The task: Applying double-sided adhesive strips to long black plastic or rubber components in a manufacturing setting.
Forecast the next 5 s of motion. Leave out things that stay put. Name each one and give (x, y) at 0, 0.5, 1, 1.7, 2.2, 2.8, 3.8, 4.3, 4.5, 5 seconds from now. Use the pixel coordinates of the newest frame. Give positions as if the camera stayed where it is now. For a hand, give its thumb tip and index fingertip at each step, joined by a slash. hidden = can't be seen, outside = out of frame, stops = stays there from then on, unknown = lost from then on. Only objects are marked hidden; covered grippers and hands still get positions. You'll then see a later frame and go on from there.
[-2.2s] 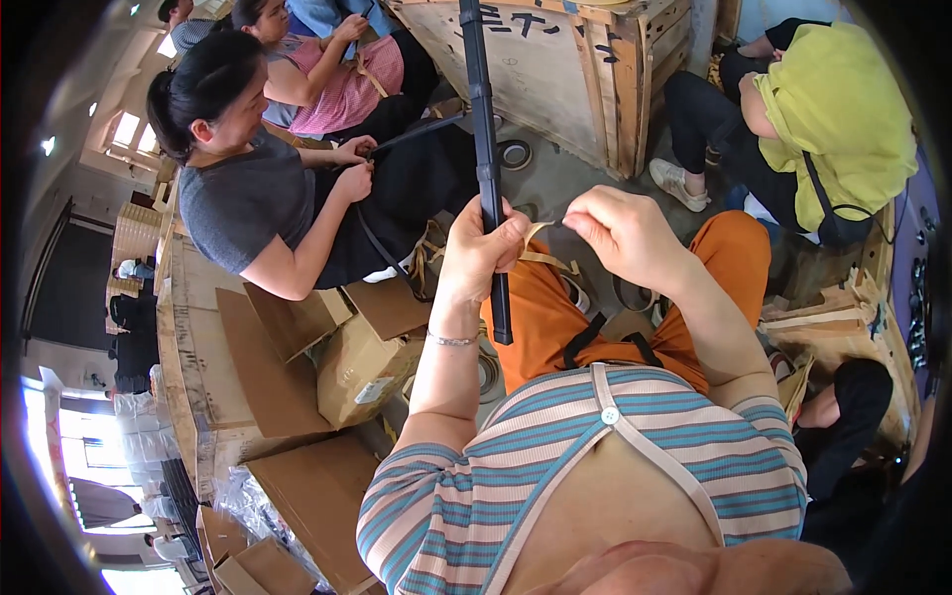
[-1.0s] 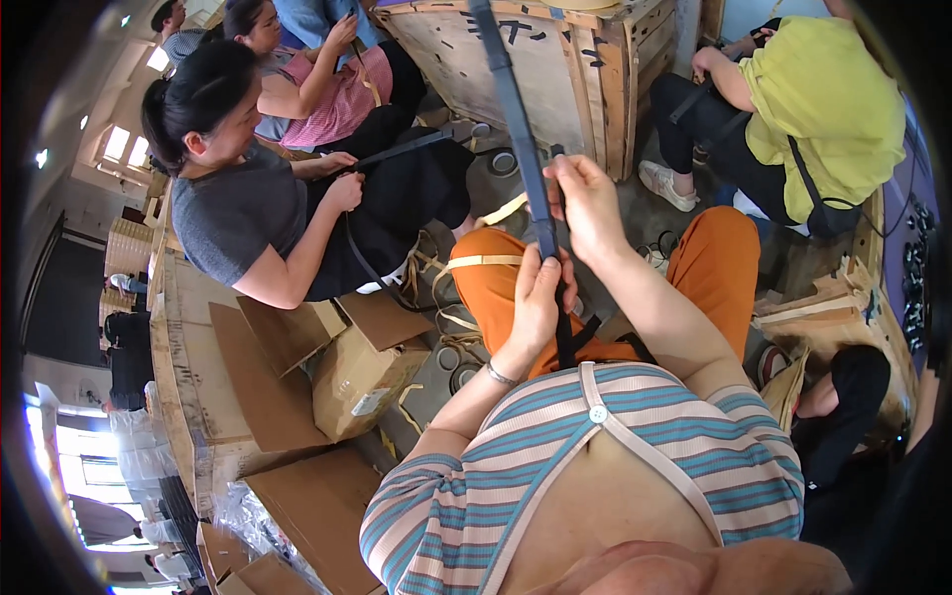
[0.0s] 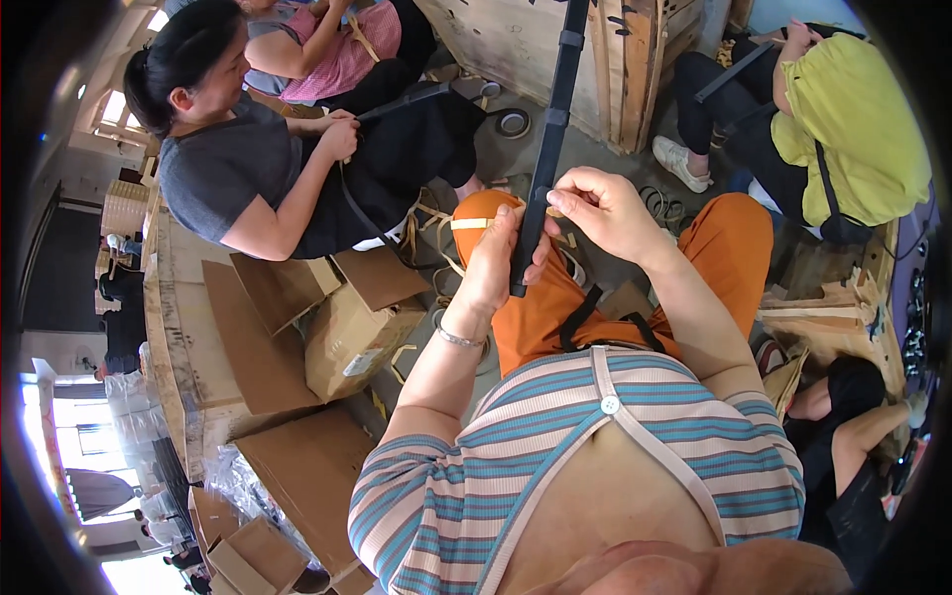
long black bar with foam bands: (558, 116) (558, 117) (558, 119) (546, 116) (516, 110) (520, 101) (449, 94) (447, 94) (453, 101) (502, 109)
black foam tape strip with yellow backing: (562, 205) (561, 202) (560, 202) (551, 202) (557, 206) (545, 190) (559, 210) (552, 223) (555, 225) (546, 222)
right hand: (553, 196)/(559, 208) (546, 198)/(559, 208) (544, 199)/(556, 210) (534, 198)/(552, 210) (560, 207)/(571, 210) (535, 205)/(530, 197) (562, 221)/(584, 222) (567, 234)/(600, 236) (571, 231)/(600, 234) (542, 228)/(538, 207)

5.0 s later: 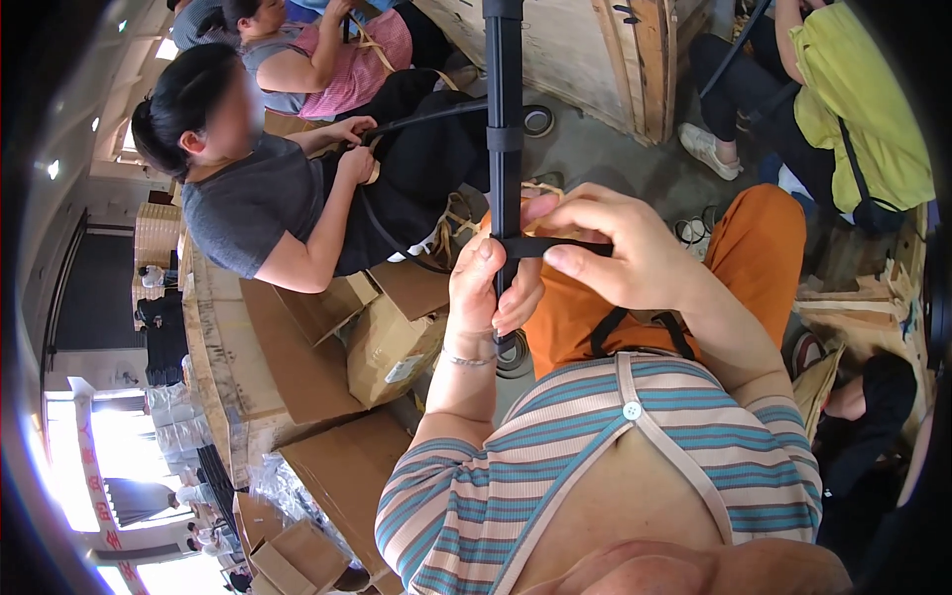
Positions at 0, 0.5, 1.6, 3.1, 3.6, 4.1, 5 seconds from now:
long black bar with foam bands: (506, 131) (490, 128) (556, 104) outside outside outside outside
black foam tape strip with yellow backing: (562, 245) (552, 237) (583, 101) (632, 149) (603, 167) (596, 179) (604, 173)
left hand: (480, 234)/(548, 199) (497, 234)/(527, 179) (533, 193)/(613, 185) (448, 5)/(505, 28) outside outside outside/(575, 2)
right hand: (558, 252)/(553, 230) (535, 239)/(547, 232) (581, 102)/(550, 127) (625, 156)/(624, 160) (601, 176)/(613, 178) (593, 186)/(601, 185) (602, 182)/(612, 184)

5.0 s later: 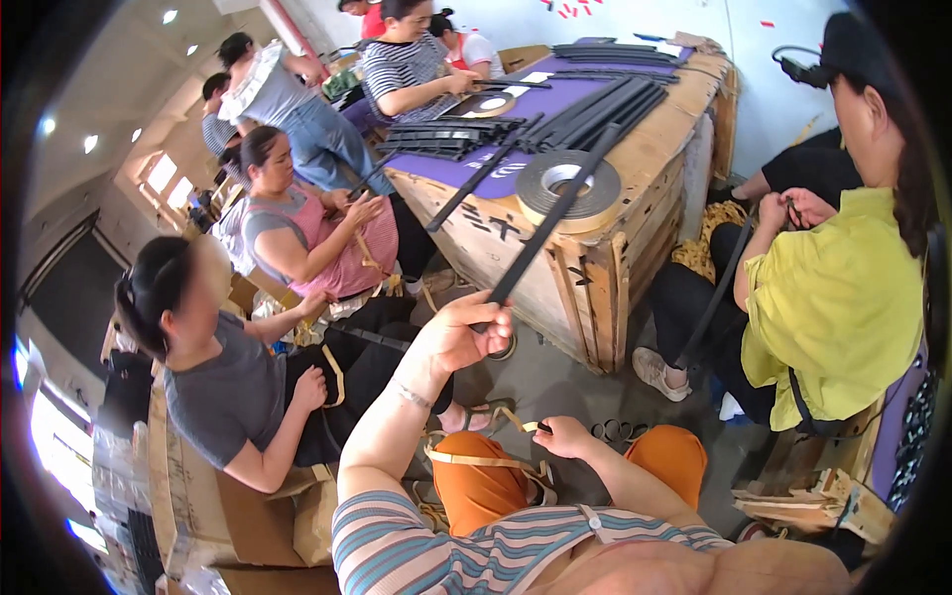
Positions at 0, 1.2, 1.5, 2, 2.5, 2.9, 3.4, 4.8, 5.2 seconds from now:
long black plastic bar: (553, 216) (393, 443) (410, 455) (441, 493) (460, 501) (466, 502) (464, 503) (460, 499) (474, 507)
black foam tape strip with yellow backing: (537, 427) (494, 527) (470, 550) (482, 504) (488, 501) (490, 499) (487, 499) stops
left hand: (490, 295)/(510, 300) (433, 518)/(455, 512) (459, 544)/(459, 529) (427, 525)/(464, 508) (445, 532)/(475, 533) (452, 536)/(481, 534) (454, 537)/(478, 533) (452, 534)/(473, 532) (464, 539)/(481, 536)
right hand: (534, 437)/(544, 437) (488, 538)/(500, 532) (467, 567)/(470, 567) (483, 512)/(495, 511) (469, 502)/(483, 502) (468, 498)/(478, 501) (462, 499)/(473, 501) (457, 494)/(473, 495) (471, 490)/(489, 496)

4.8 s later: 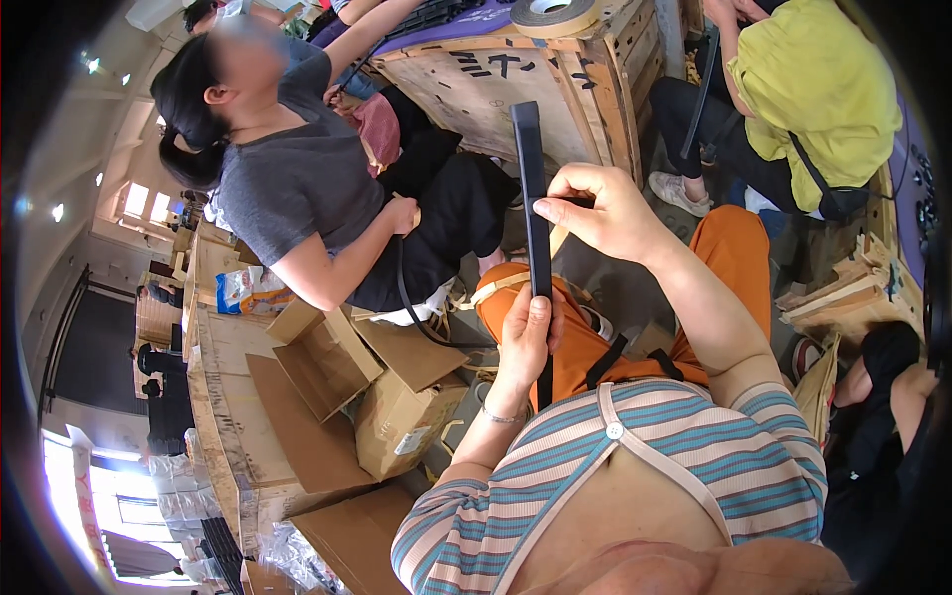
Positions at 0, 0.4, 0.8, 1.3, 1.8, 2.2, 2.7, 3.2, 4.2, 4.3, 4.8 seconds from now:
long black plastic bar: (538, 253) (554, 261) (566, 249) (507, 256) (488, 262) (492, 260) (509, 260) (503, 272) (503, 273) (503, 276) (518, 278)
black foam tape strip with yellow backing: (568, 202) (564, 220) (573, 207) (541, 200) (544, 201) (554, 202) (566, 202) (576, 217) (575, 219) (573, 221) (567, 238)
left hand: (539, 296)/(558, 299) (553, 301)/(566, 306) (568, 283)/(581, 294) (520, 278)/(510, 266) (494, 286)/(500, 281) (485, 294)/(513, 283) (498, 292)/(531, 293) (494, 303)/(527, 290) (493, 294)/(521, 290) (490, 296)/(525, 293) (517, 296)/(534, 294)
right hand: (541, 211)/(555, 217) (551, 213)/(571, 219) (561, 199)/(578, 202) (543, 203)/(555, 201) (553, 203)/(572, 205) (563, 205)/(580, 204) (570, 206)/(587, 202) (582, 221)/(603, 212) (584, 219)/(607, 221) (584, 221)/(606, 221) (551, 247)/(560, 232)

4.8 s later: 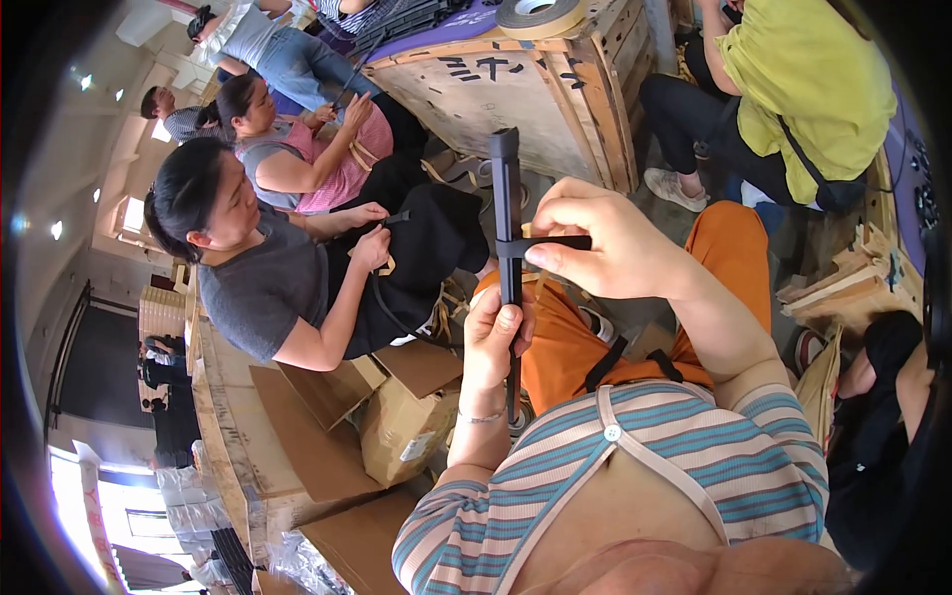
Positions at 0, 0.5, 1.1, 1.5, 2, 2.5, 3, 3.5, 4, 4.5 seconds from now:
long black plastic bar: (510, 283) (506, 278) (514, 274) (506, 271) (533, 268) (535, 267) (534, 277) (502, 272) (495, 269) (526, 271)
black foam tape strip with yellow backing: (556, 242) (553, 235) (555, 233) (534, 218) (556, 172) (550, 192) (550, 206) (549, 307) (563, 295) (551, 316)
left hand: (509, 302)/(527, 298) (511, 290)/(520, 285) (518, 292)/(531, 289) (516, 299)/(518, 289) (516, 279)/(553, 290) (523, 285)/(556, 293) (520, 296)/(557, 300) (524, 274)/(519, 275) (532, 290)/(516, 282) (550, 300)/(543, 290)
right hand: (541, 252)/(550, 236) (540, 241)/(547, 238) (536, 234)/(543, 232) (538, 215)/(546, 216) (558, 172)/(552, 187) (536, 214)/(538, 208) (538, 231)/(536, 212) (553, 326)/(537, 297) (559, 317)/(564, 302) (561, 312)/(561, 321)

